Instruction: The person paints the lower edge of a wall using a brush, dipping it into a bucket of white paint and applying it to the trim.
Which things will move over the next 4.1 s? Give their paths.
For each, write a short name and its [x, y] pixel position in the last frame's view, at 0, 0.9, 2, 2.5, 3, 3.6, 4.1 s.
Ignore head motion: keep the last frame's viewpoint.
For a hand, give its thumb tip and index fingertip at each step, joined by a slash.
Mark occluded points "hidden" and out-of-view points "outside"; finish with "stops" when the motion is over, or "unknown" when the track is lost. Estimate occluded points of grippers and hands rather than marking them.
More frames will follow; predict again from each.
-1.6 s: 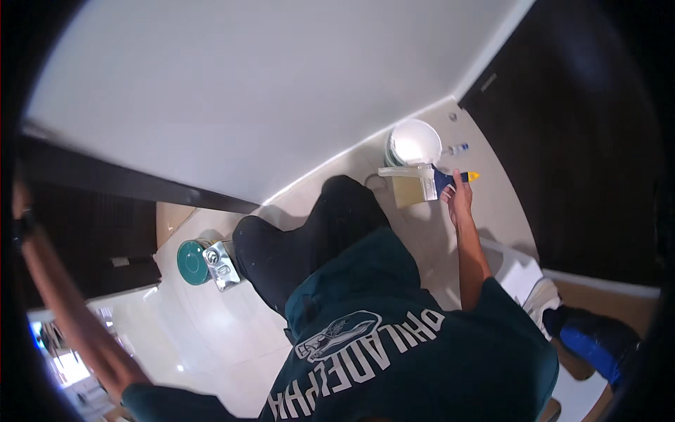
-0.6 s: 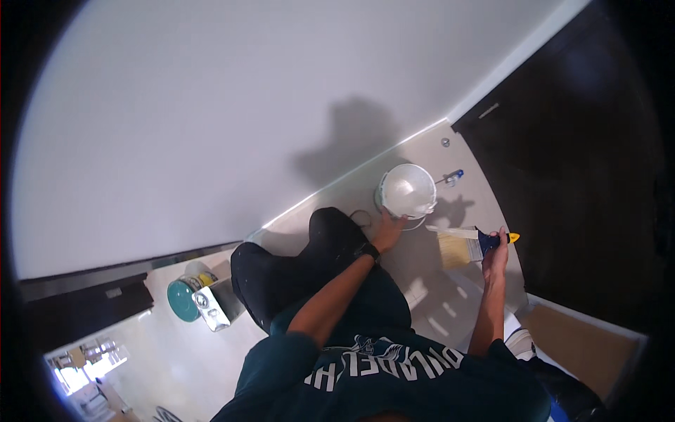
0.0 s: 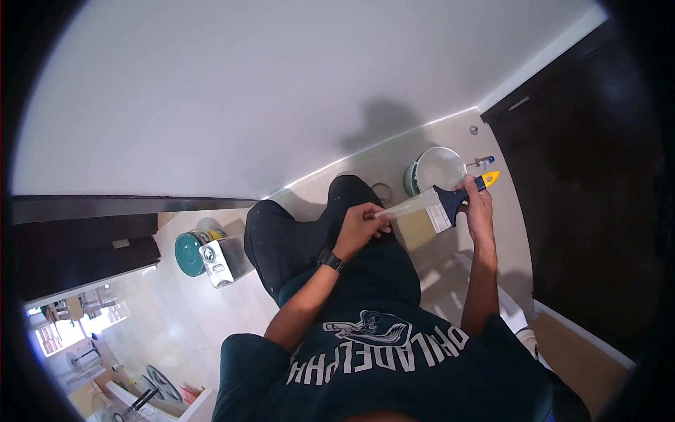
wide paintbrush with blue and yellow handle: [440, 211] [457, 113] [308, 192] [264, 214] [251, 222] [276, 222] [347, 226]
strip of masking tape: [401, 209] [257, 237] [200, 334] [203, 315] [215, 319] [225, 298] [286, 223]
left hand: [390, 215]/[387, 216] [240, 235]/[241, 242] [184, 342]/[191, 351] [185, 324]/[191, 333] [195, 319]/[197, 332] [214, 283]/[205, 281] [295, 226]/[304, 225]
right hand: [469, 177]/[458, 187] [470, 123]/[467, 129] [328, 187]/[328, 182] [290, 219]/[283, 216] [285, 229]/[274, 229] [324, 221]/[322, 216] [388, 193]/[368, 195]

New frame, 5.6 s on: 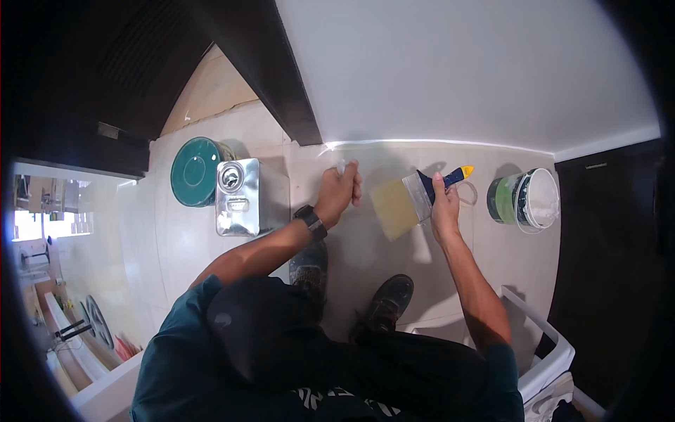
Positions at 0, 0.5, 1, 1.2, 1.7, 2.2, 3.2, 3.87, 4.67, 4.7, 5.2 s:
wide paintbrush with blue and yellow handle: [418, 197] [404, 203] [411, 199] [410, 199] [387, 240] [369, 258] stops
strip of masking tape: [342, 168] [350, 173] [342, 176] [353, 184] [333, 194] [308, 227] [324, 243] [329, 227] [342, 255] [345, 256] [348, 259]
left hand: [359, 162]/[363, 181] [368, 171]/[362, 192] [359, 172]/[361, 184] [369, 181]/[370, 194] [346, 188]/[345, 210] [325, 223]/[313, 249] [334, 214]/[338, 228] [334, 218]/[332, 220] [365, 224]/[363, 232] [368, 224]/[365, 233] [364, 229]/[361, 240]
right hand: [438, 174]/[434, 179] [421, 179]/[407, 187] [430, 178]/[423, 183] [428, 179]/[420, 184] [405, 220]/[399, 227] [316, 179]/[309, 161] [333, 184]/[332, 166] [334, 184]/[331, 169] [452, 197]/[451, 195] [473, 190]/[473, 189] [549, 230]/[541, 223]

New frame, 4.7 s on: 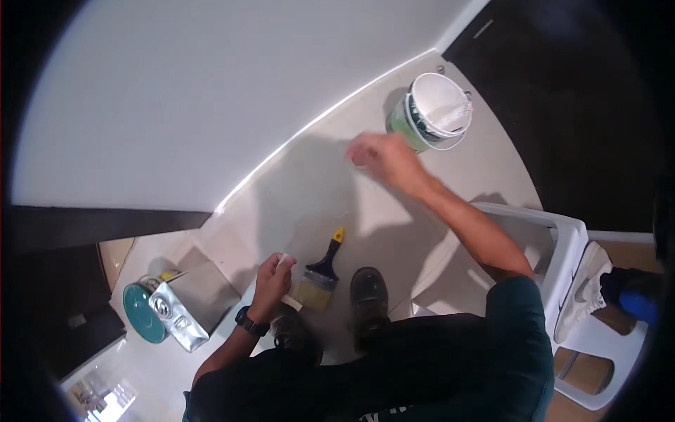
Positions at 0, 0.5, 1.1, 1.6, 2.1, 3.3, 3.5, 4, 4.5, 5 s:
strip of masking tape: [290, 299] [296, 298] [302, 298] [302, 278] hidden [305, 267] [302, 268] [306, 269] [303, 297] [281, 310]
green and white open paint bucket: [431, 113] [431, 113] [407, 142] [413, 148] stops
small white paintbrush: hidden hidden [387, 144] [387, 144] [395, 138] [468, 113] [473, 113] [463, 115] [488, 98] [266, 214]
left hand: [289, 258]/[293, 266] [290, 263]/[295, 273] [300, 263]/[303, 273] [297, 264]/[302, 273] [300, 264]/[306, 273] [311, 266]/[315, 271] [309, 268]/[311, 270] [317, 271]/[316, 268] [316, 273]/[315, 271] [285, 311]/[293, 310]
right hand: [362, 158]/[361, 156] [481, 125]/[469, 123] [448, 175]/[431, 175] [461, 146]/[456, 155] [396, 144]/[398, 136] [474, 104]/[477, 97] [479, 102]/[482, 96] [470, 95]/[478, 102] [507, 83]/[506, 92] [274, 223]/[265, 217]

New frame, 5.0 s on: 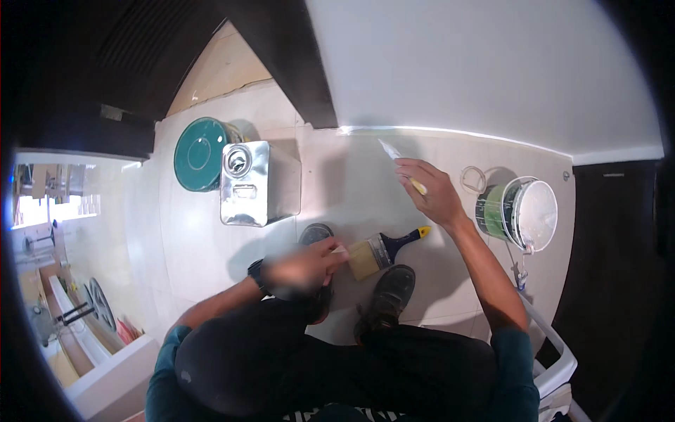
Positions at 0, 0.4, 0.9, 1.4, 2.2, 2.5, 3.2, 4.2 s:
strip of masking tape: [340, 253] [308, 259] [315, 250] stops
small white paintbrush: [403, 168] [389, 146] [393, 142] [365, 143] [378, 144] [365, 142] [356, 138] [363, 139]
left hand: [347, 257]/[347, 261] [312, 256]/[316, 262] [321, 251]/[325, 254] [319, 252]/[320, 255] stops
right hand: [405, 180]/[403, 170] [396, 158]/[387, 146] [405, 161]/[392, 146] [378, 160]/[367, 147] [390, 159]/[378, 149] [375, 154]/[365, 146] [366, 152]/[356, 147] [375, 150]/[364, 143]

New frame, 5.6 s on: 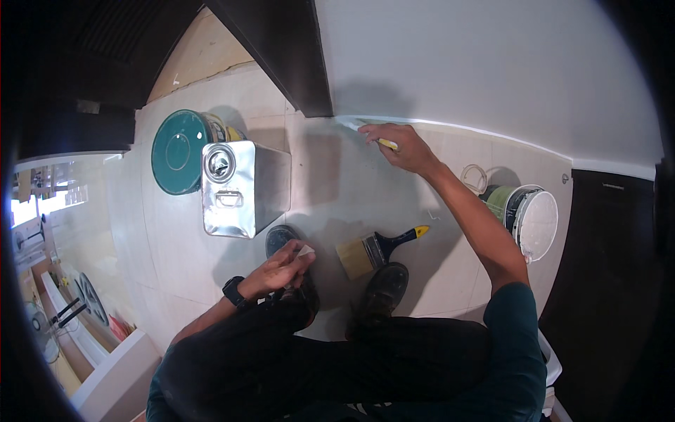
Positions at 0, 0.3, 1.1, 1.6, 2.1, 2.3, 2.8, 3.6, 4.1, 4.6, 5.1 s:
strip of masking tape: [305, 252] [304, 252] [304, 253] [303, 251] [312, 247] [320, 246] [349, 229] hidden hidden hidden hidden
small white paintbrush: [367, 133] [360, 130] [366, 134] [361, 131] [450, 132] [378, 130] [439, 153] [502, 174] [500, 176] [495, 175] [405, 149]
left hand: [313, 255]/[313, 255] [310, 255]/[312, 254] [312, 255]/[313, 254] [309, 254]/[312, 252] [314, 254]/[317, 251] [320, 253]/[325, 252] [357, 236]/[357, 218] [379, 138]/[387, 118] [374, 133]/[383, 115] [367, 130]/[370, 114] [390, 226]/[382, 217]
right hand: [383, 145]/[371, 139] [372, 143]/[360, 134] [379, 147]/[368, 139] [375, 147]/[365, 140] [451, 152]/[445, 142] [386, 148]/[377, 140] [440, 161]/[437, 153] [508, 183]/[507, 173] [505, 183]/[504, 173] [498, 181]/[497, 172] [413, 161]/[407, 144]

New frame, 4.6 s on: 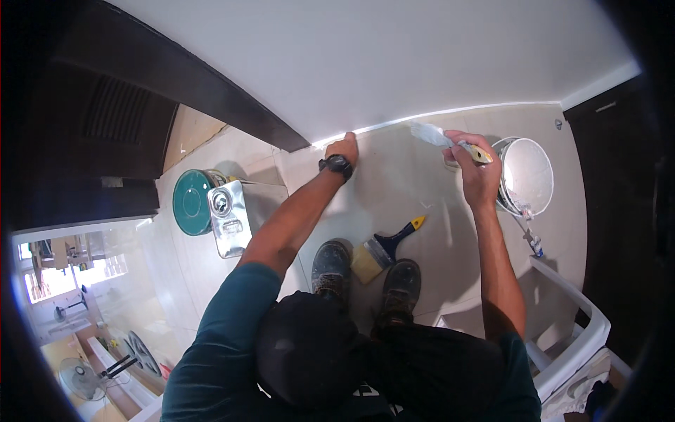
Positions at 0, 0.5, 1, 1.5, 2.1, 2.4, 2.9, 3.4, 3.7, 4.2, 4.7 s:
small white paintbrush: [451, 142] [373, 151] [410, 138] [455, 119] [435, 118] [519, 112] [496, 115] [566, 126] [564, 113] [563, 114] [582, 118]
left hand: [349, 148]/[348, 133] [384, 224]/[376, 218] [367, 241]/[357, 243] [346, 235]/[346, 244] [295, 185]/[292, 193] [327, 112]/[310, 131] [426, 131]/[409, 144] [425, 134]/[408, 145] [421, 137]/[403, 147] [423, 139]/[405, 151] [428, 158]/[418, 166]
right hand: [456, 146]/[452, 139] [384, 159]/[373, 147] [414, 148]/[402, 136] [468, 129]/[454, 119] [456, 128]/[438, 123] [527, 127]/[516, 115] [507, 126]/[499, 115] [567, 124]/[568, 122] [566, 115]/[568, 115] [561, 113]/[563, 114] [586, 114]/[586, 119]

